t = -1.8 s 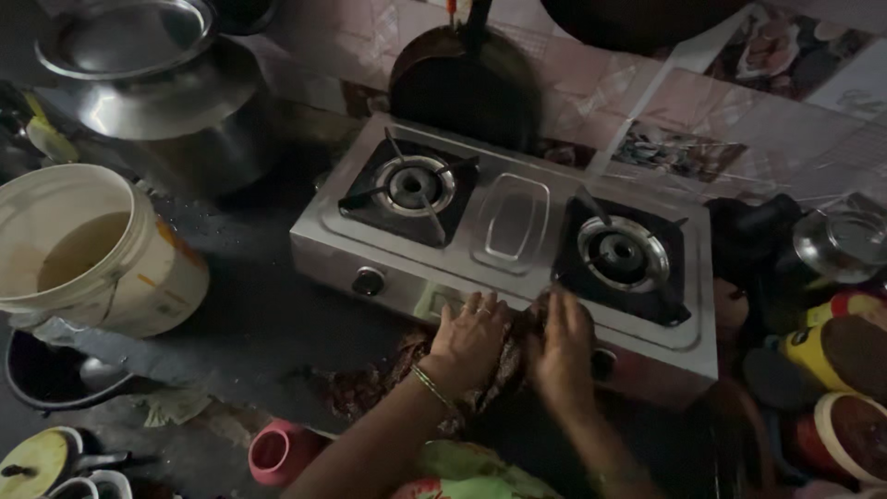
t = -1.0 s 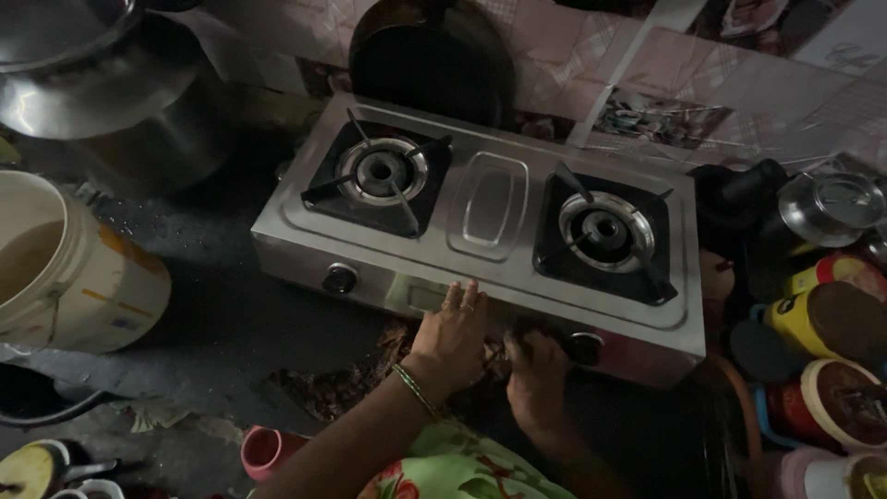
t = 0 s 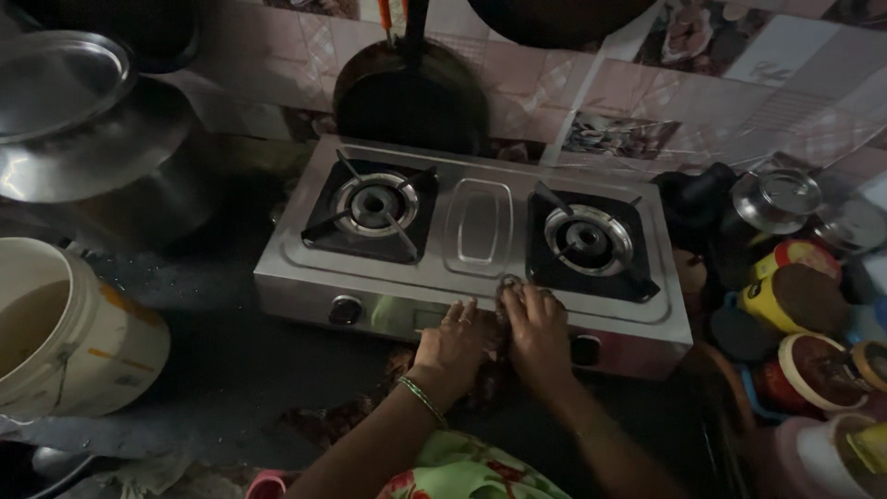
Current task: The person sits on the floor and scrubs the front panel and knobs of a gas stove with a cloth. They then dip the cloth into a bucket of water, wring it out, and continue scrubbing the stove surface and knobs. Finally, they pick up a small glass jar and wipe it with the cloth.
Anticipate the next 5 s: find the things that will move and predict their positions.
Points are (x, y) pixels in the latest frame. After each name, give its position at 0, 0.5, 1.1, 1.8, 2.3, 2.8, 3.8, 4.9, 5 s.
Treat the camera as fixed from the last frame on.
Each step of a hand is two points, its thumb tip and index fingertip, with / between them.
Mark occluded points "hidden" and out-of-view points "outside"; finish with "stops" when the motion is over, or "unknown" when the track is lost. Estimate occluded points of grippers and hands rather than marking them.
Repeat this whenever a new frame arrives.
dark brown patterned cloth: (491, 371) (494, 385) (545, 400) (524, 401) (523, 407) (549, 411) (564, 401) (581, 394) (580, 398)
left hand: (469, 356)/(477, 311) (463, 358)/(475, 307) (472, 367)/(478, 311) (470, 400)/(467, 384) (495, 467)/(478, 443) (556, 418)/(548, 406) (623, 387)/(611, 359) (596, 406)/(602, 389) (589, 406)/(585, 416)
right hand: (516, 322)/(508, 290) (534, 363)/(525, 338) (650, 411)/(644, 378) (613, 387)/(610, 351) (620, 414)/(614, 392) (559, 420)/(555, 405) (661, 371)/(652, 379) (701, 343)/(682, 335) (660, 359)/(656, 343)

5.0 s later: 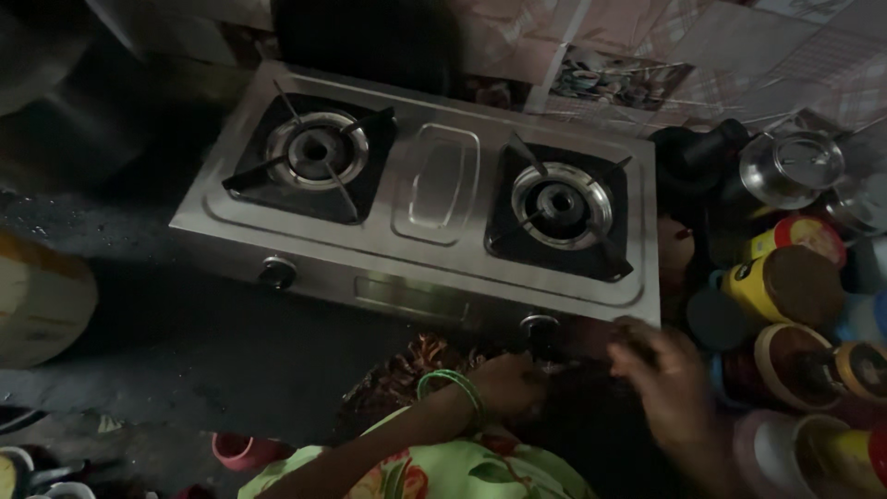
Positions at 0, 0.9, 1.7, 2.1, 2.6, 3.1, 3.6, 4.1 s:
dark brown patterned cloth: (534, 381) (510, 388) (504, 390) (509, 393) (506, 392) (498, 389) (471, 384) (484, 386)
left hand: (541, 390)/(538, 398) (531, 374)/(538, 370) (520, 388)/(523, 380) (510, 389)/(516, 382) (498, 400)/(508, 388) (489, 398)/(496, 375) (488, 390)/(486, 380) (485, 394)/(492, 371)
right hand: (622, 347)/(621, 328) (551, 369)/(541, 337) (541, 353)/(521, 329) (550, 352)/(543, 324) (559, 357)/(559, 321) (555, 360)/(569, 333) (505, 371)/(512, 345) (531, 387)/(521, 346)

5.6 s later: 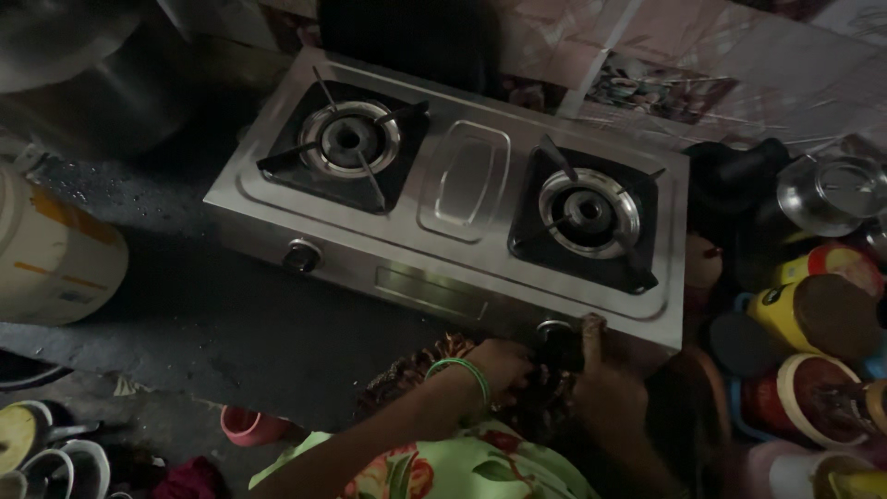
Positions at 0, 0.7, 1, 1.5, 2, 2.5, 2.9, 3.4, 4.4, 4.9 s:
dark brown patterned cloth: (524, 395) (517, 392) (530, 393) (529, 394) (531, 394) (527, 393) (511, 391) (521, 386) (469, 374) (468, 365)
left hand: (507, 397)/(532, 370) (501, 390)/(519, 368) (520, 373)/(528, 374) (500, 386)/(522, 363) (508, 388)/(528, 362) (533, 371)/(539, 374) (507, 382)/(518, 372) (505, 366)/(510, 363) (412, 330)/(419, 260) (342, 316)/(351, 266)
right hand: (565, 369)/(597, 320) (557, 373)/(580, 310) (605, 374)/(636, 309) (606, 360)/(666, 334) (606, 361)/(671, 357) (561, 367)/(557, 365) (540, 358)/(531, 354) (602, 356)/(617, 350) (541, 346)/(537, 332) (515, 294)/(531, 275)

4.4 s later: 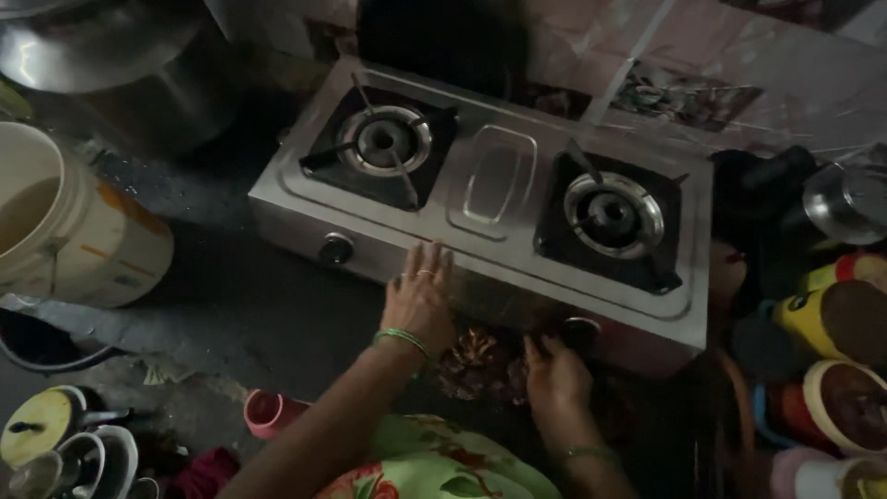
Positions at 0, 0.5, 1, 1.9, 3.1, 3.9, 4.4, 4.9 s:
dark brown patterned cloth: (488, 367) (488, 355) (431, 338) (451, 344) (394, 334) (347, 320) (362, 310) (378, 314)
left hand: (435, 317)/(443, 251) (369, 303)/(377, 256) (308, 322)/(320, 276) (272, 337)/(293, 286) (274, 240)/(288, 196) (264, 281)/(248, 256) (344, 229)/(337, 227) (342, 267)/(339, 263)
right hand: (560, 341)/(555, 328) (535, 286)/(551, 269) (391, 260)/(390, 226) (407, 315)/(407, 311) (377, 297)/(381, 286) (354, 250)/(341, 226) (357, 236)/(355, 214) (358, 233)/(354, 213)

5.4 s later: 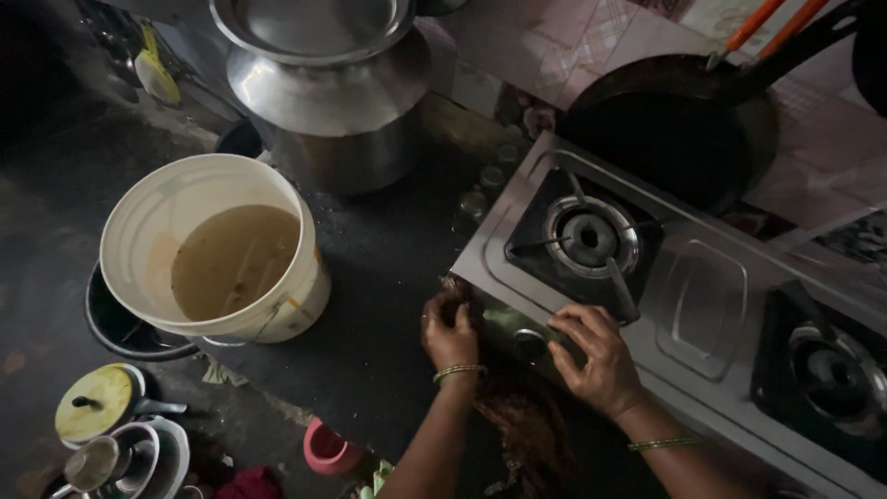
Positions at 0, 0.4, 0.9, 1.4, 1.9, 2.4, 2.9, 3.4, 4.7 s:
dark brown patterned cloth: (513, 409) (517, 409) (537, 429) (552, 450) (540, 458) (553, 460) (538, 442) (531, 444) (539, 445)
left hand: (463, 304)/(452, 294) (450, 294)/(438, 287) (508, 353)/(494, 353) (572, 402)/(572, 386) (535, 392)/(530, 397) (544, 404)/(540, 412) (505, 341)/(508, 348) (499, 340)/(498, 348) (513, 333)/(514, 354)
right hand: (553, 344)/(552, 320) (552, 343)/(551, 319) (560, 343)/(558, 323) (592, 410)/(593, 392) (614, 419)/(604, 411) (629, 443)/(605, 430) (534, 374)/(535, 344) (536, 364)/(521, 342) (549, 359)/(522, 321)

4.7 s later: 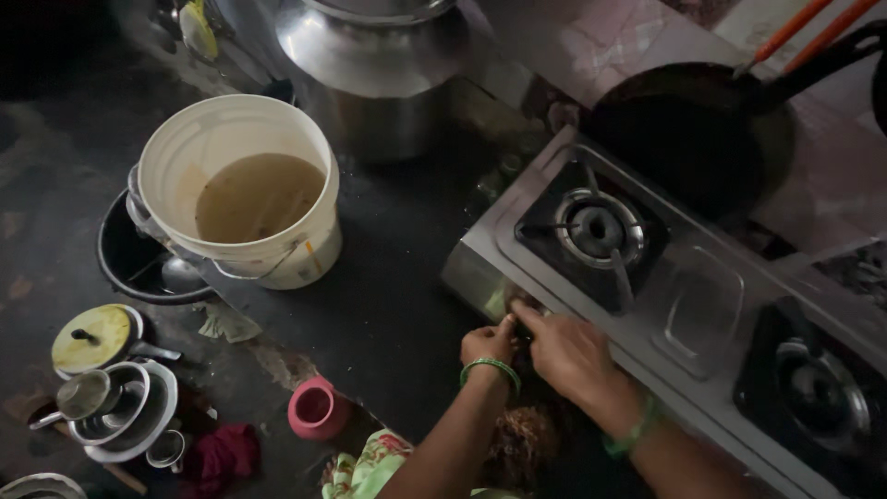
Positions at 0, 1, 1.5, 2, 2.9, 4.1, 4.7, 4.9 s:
dark brown patterned cloth: (524, 423) (516, 430) (517, 431) (560, 422) (548, 404) (558, 455) outside outside
left hand: (511, 316)/(510, 337) (491, 332)/(503, 342) (493, 372)/(502, 361) (535, 439)/(534, 425) (455, 428)/(463, 402) (492, 469)/(501, 443) outside outside
right hand: (544, 340)/(522, 301) (563, 391)/(549, 340) (558, 386)/(526, 347) (629, 464)/(621, 449) (522, 365)/(550, 337) outside outside outside

